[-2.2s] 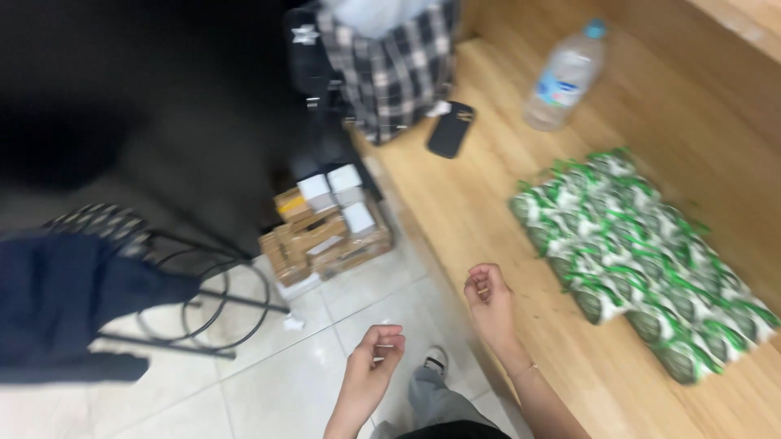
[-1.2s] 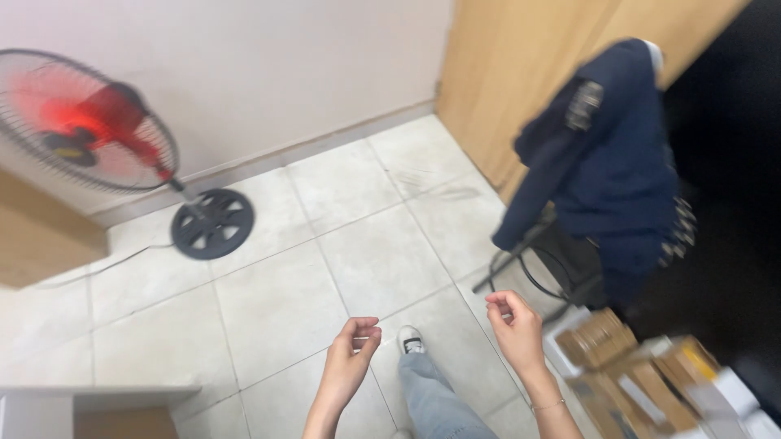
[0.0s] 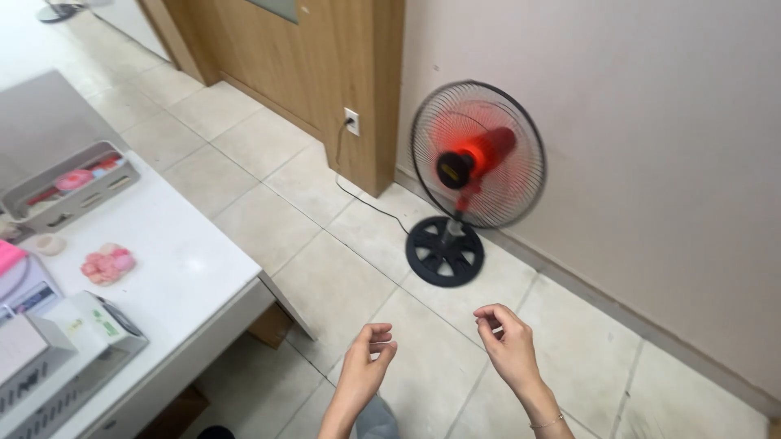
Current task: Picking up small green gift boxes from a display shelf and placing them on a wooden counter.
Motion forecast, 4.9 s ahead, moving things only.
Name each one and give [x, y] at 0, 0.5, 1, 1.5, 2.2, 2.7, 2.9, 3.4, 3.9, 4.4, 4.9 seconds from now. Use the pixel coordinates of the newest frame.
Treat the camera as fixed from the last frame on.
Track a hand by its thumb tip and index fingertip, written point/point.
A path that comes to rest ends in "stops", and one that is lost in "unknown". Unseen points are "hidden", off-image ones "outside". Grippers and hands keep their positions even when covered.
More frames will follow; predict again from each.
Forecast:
left hand: [393, 344]/[388, 328] [317, 232]/[315, 226] [300, 135]/[293, 133] [256, 116]/[248, 117] [167, 35]/[164, 37] [136, 1]/[134, 4] outside/[128, 1] outside outside outside outside
right hand: [480, 320]/[476, 315] [374, 201]/[371, 198] [336, 105]/[333, 104] [289, 71]/[286, 72] [202, 23]/[201, 25] outside outside outside outside outside outside

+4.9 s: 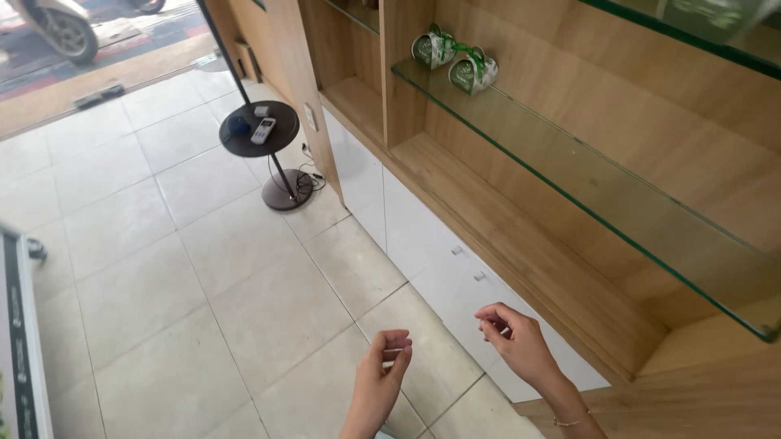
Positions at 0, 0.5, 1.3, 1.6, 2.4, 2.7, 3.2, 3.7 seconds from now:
small green leaf-print gift box with ribbon: [472, 73] [472, 73] [472, 73] [452, 66] [407, 73] [372, 118] [298, 257] outside
left hand: [407, 348]/[405, 336] [390, 228]/[394, 219] [440, 96]/[444, 78] [454, 94]/[457, 63] [406, 109]/[431, 78] [370, 143]/[405, 120] [314, 266]/[347, 264] [198, 428]/[251, 437]
right hand: [484, 325]/[476, 320] [444, 232]/[443, 228] [473, 107]/[493, 91] [473, 93]/[492, 82] [432, 83]/[448, 77] [404, 129]/[416, 129] [313, 274]/[328, 274] outside

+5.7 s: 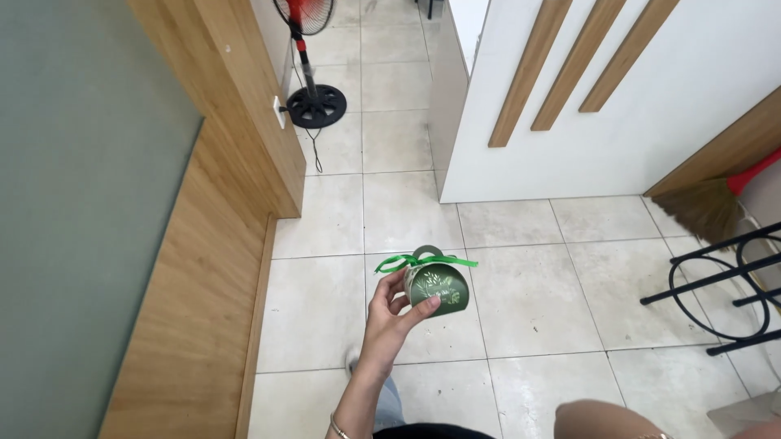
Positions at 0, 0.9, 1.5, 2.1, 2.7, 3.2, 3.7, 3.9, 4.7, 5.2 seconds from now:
small green leaf-print gift box with ribbon: [434, 284] [403, 134] [398, 77] [394, 44] [384, 14] outside outside outside outside outside
left hand: [436, 299]/[410, 269] [387, 87]/[379, 92] [393, 29]/[383, 32] outside outside outside outside outside outside outside

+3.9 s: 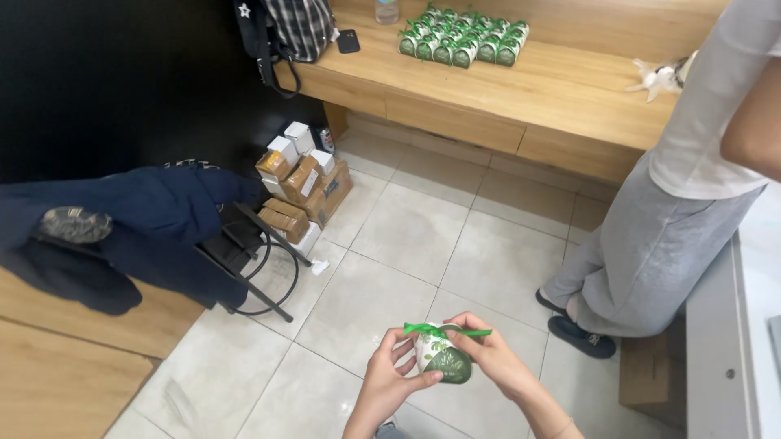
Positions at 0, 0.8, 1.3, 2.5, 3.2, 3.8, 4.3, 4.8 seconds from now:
small green leaf-print gift box with ribbon: [443, 356] [428, 251] [464, 167] [505, 88] [492, 97] [488, 111] [488, 111] hidden
left hand: [440, 376]/[417, 335] [412, 229]/[413, 200] [452, 137]/[449, 125] [460, 79]/[460, 84] [465, 69]/[464, 74] [451, 73]/[448, 77] [394, 130]/[387, 133] [319, 165]/[309, 172]
right hand: [451, 333]/[443, 333] [431, 206]/[429, 213] [470, 115]/[470, 117] [511, 59]/[512, 56] [497, 66]/[498, 63] [459, 68]/[455, 61] [403, 113]/[395, 115] [323, 156]/[313, 164]

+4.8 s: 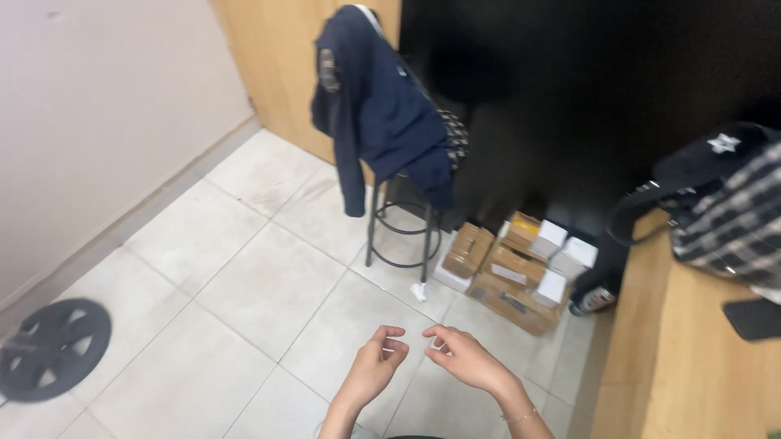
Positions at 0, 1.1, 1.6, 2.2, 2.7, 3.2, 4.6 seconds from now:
left hand: [403, 350]/[402, 334] [97, 324]/[100, 329] outside outside outside outside unknown
right hand: [427, 353]/[425, 337] [113, 283]/[113, 284] outside outside outside outside unknown

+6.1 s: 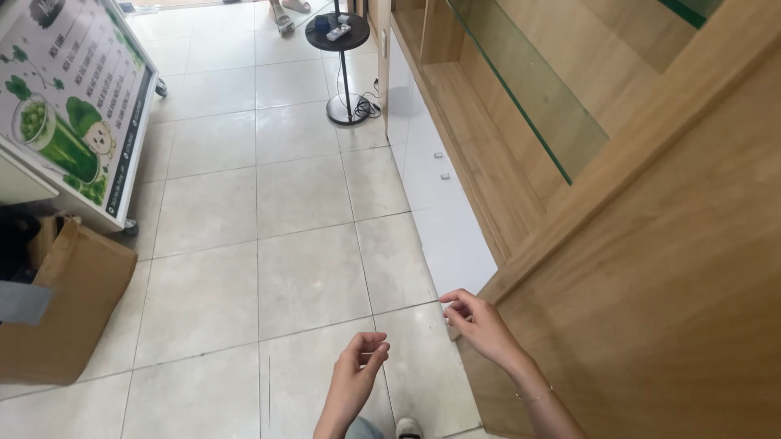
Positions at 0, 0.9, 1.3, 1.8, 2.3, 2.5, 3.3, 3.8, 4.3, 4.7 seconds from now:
small green leaf-print gift box with ribbon: hidden outside outside outside outside outside [320, 57] [185, 179] [107, 307] [76, 415]
left hand: [384, 346]/[384, 338] [367, 151]/[375, 150] [393, 113]/[398, 102] [441, 35]/[441, 14] [450, 28]/[457, 11] [442, 27]/[459, 14] [327, 95]/[352, 126] [212, 197]/[232, 246] [148, 318]/[167, 355] [130, 430]/outside
right hand: [447, 312]/[441, 305] [410, 153]/[410, 151] [432, 95]/[445, 86] [460, 35]/[490, 14] [468, 18]/[492, 11] [465, 8]/[481, 10] [313, 109]/[338, 133] [173, 207]/[176, 253] [91, 325]/[93, 368] [53, 429]/outside

